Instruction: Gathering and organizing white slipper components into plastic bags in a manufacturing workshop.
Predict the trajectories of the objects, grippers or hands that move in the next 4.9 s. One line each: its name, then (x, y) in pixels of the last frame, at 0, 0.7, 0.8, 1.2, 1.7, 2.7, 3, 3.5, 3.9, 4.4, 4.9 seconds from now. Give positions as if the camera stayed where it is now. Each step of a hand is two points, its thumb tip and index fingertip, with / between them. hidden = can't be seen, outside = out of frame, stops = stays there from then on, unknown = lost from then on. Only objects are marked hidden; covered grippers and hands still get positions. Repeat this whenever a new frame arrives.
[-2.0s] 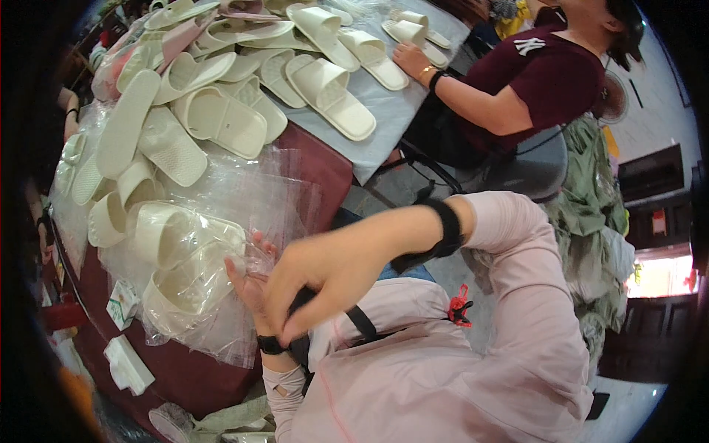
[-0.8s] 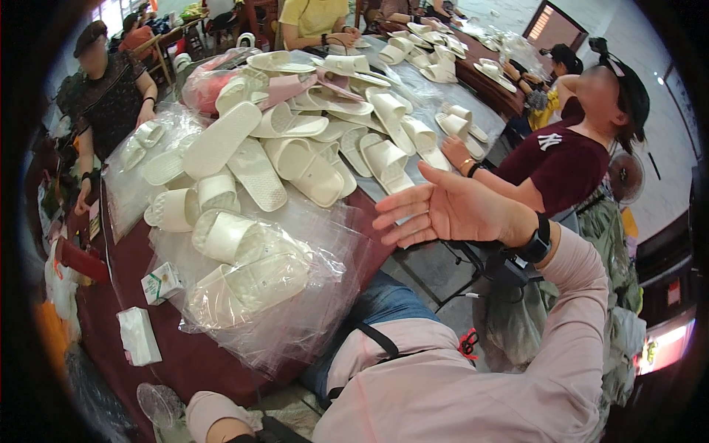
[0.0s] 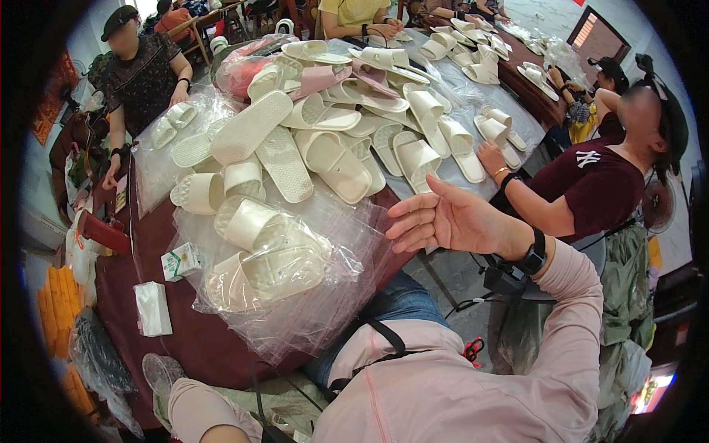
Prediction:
left hand: (229, 377)/(239, 318) (168, 413)/(132, 369) outside/(119, 436) (133, 382)/(116, 327) (138, 398)/(116, 339) (135, 398)/(121, 333) (141, 408)/(123, 335) (131, 390)/(113, 372) (163, 400)/(155, 354) (176, 368)/(143, 332) outside
right hand: (432, 173)/(390, 217) (385, 199)/(359, 233) (379, 219)/(357, 248) (357, 263)/(344, 288) (364, 257)/(349, 283) (364, 259)/(348, 278) (370, 265)/(353, 284) (351, 281)/(334, 300) (366, 277)/(348, 294) (353, 267)/(339, 283) (343, 267)/(332, 277)

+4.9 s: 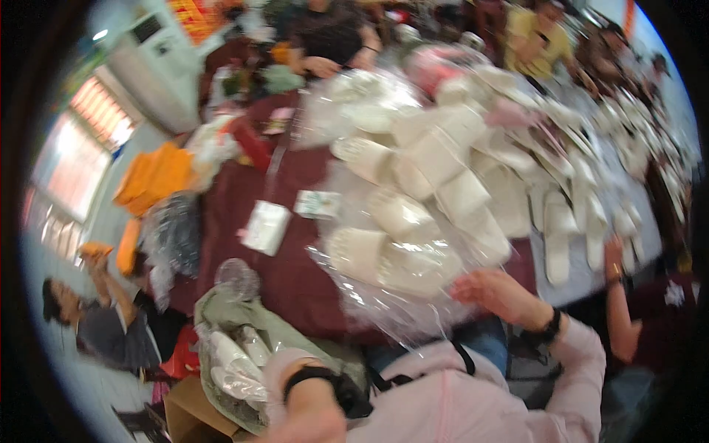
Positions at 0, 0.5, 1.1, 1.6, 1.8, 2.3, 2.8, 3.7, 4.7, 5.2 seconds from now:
white slide slipper: (438, 153) (438, 153) (438, 153) (438, 153) (438, 153) (438, 153) (438, 153) (489, 51) (507, 95) (507, 95)
white slide slipper: (474, 216) (474, 216) (474, 216) (474, 216) (474, 216) (474, 216) (474, 216) (502, 147) (507, 155) (507, 155)
left hand: (259, 408)/(244, 426) (322, 375)/(322, 382) (249, 299)/(276, 241) unknown
right hand: (470, 277)/(455, 281) (466, 297)/(451, 304) (470, 293)/(456, 299) (468, 288)/(455, 293) (470, 294)/(456, 300) (452, 291)/(438, 297) (463, 193)/(474, 164) (519, 59)/(506, 62) (430, 153)/(430, 131) (416, 232)/(431, 222)

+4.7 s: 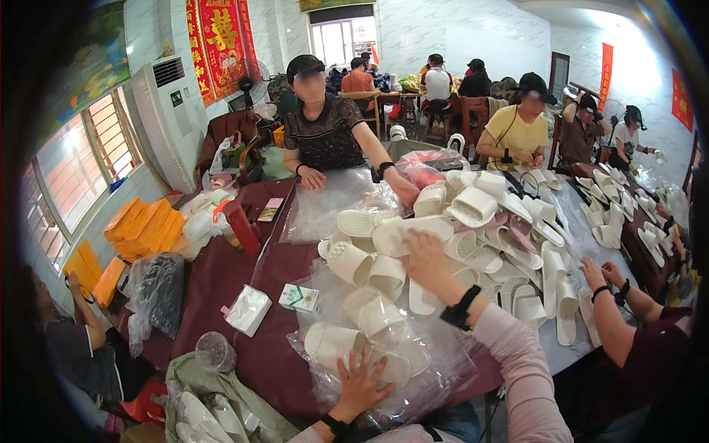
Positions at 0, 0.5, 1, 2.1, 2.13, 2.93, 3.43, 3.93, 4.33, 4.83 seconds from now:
pair of white slippers in clear plastic bag: (368, 338) (363, 335) (378, 347) (394, 323) (394, 321) (387, 310) (388, 310) (394, 313) (390, 315) (375, 322)
left hand: (394, 385)/(386, 359) (390, 383)/(394, 364) (381, 381)/(391, 372) (377, 360)/(377, 351) (376, 360)/(377, 350) (389, 371)/(386, 354) (392, 371)/(388, 357) (405, 372)/(402, 356) (402, 372)/(406, 360) (404, 382)/(403, 362)
right hand: (406, 259)/(407, 238) (388, 331)/(403, 322) (406, 359)/(406, 333) (417, 363)/(427, 338) (414, 366)/(427, 336) (403, 358)/(420, 325) (420, 357)/(429, 339) (391, 384)/(426, 349) (396, 386)/(417, 349) (405, 380)/(409, 354)

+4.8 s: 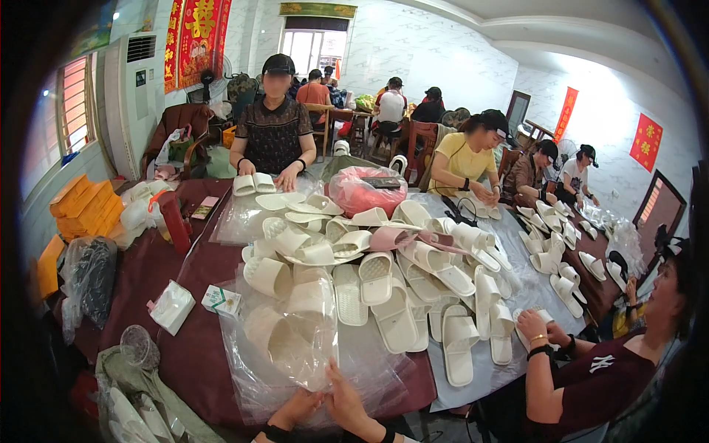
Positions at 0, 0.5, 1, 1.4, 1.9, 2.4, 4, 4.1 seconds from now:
pair of white slippers in clear plastic bag: (295, 332) (282, 340) stops
left hand: (328, 396)/(327, 376) (310, 382)/(333, 378) (320, 387)/(326, 378) (323, 389)/(333, 380) (320, 393)/(330, 384) (322, 402)/(328, 395) (321, 389)/(334, 383) (322, 391)/(334, 384)
right hand: (328, 394)/(331, 367) (327, 401)/(310, 379) (320, 409)/(332, 376) (328, 402)/(333, 393) (323, 402)/(321, 410) (325, 415)/(308, 410) (326, 405)/(329, 396) (325, 406)/(329, 397)

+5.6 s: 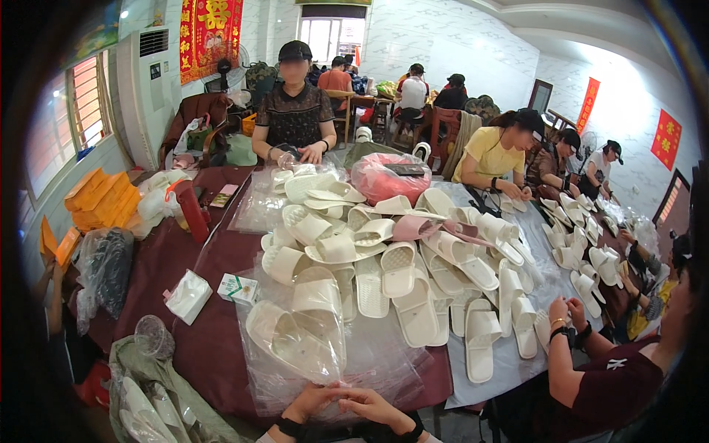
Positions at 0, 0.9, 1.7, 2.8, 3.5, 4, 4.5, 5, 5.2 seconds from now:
pair of white slippers in clear plastic bag: (300, 330) (301, 331) (300, 331) (301, 332) (301, 330) (299, 330) (301, 331) (302, 343) (299, 351)
left hand: (338, 386)/(343, 382) (337, 383)/(339, 379) (340, 386)/(349, 377) (337, 387)/(347, 381) (336, 385)/(340, 387) (336, 381)/(345, 385) (342, 381)/(348, 386) (347, 385)/(355, 391) (345, 390)/(352, 393)
right hand: (342, 401)/(331, 391) (342, 390)/(347, 386) (339, 386)/(336, 396) (344, 380)/(336, 392) (338, 386)/(327, 386) (331, 390)/(328, 401) (334, 397)/(337, 392) (342, 397)/(339, 390) (342, 396)/(338, 391)

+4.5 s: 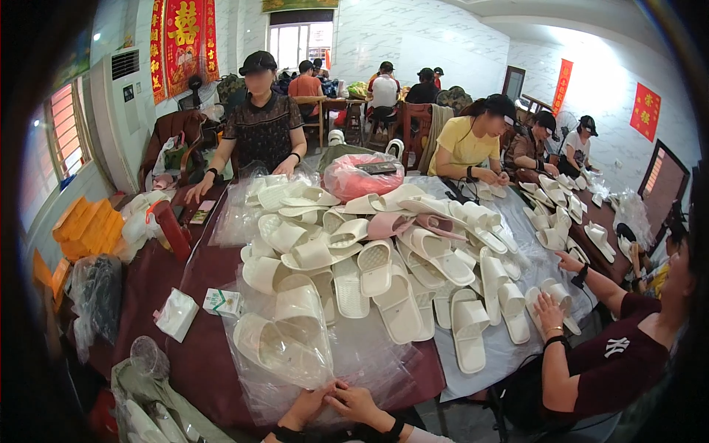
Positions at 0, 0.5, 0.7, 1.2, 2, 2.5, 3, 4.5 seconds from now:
pair of white slippers in clear plastic bag: (286, 338) (287, 349) (283, 357) (265, 357) (170, 391) (139, 429) (147, 427) (157, 429)
left hand: (333, 383)/(340, 388) (336, 387)/(345, 392) (335, 393)/(342, 394) (331, 401)/(336, 401) (237, 402)/(245, 398) (157, 400)/(166, 398) (176, 406)/(186, 406) (190, 400)/(196, 397)
right hand: (327, 400)/(330, 395) (335, 399)/(332, 393) (335, 399)/(331, 394) (334, 399)/(331, 393) (355, 380)/(348, 394) (354, 380)/(351, 392) (352, 382)/(352, 395) (338, 392)/(338, 396)

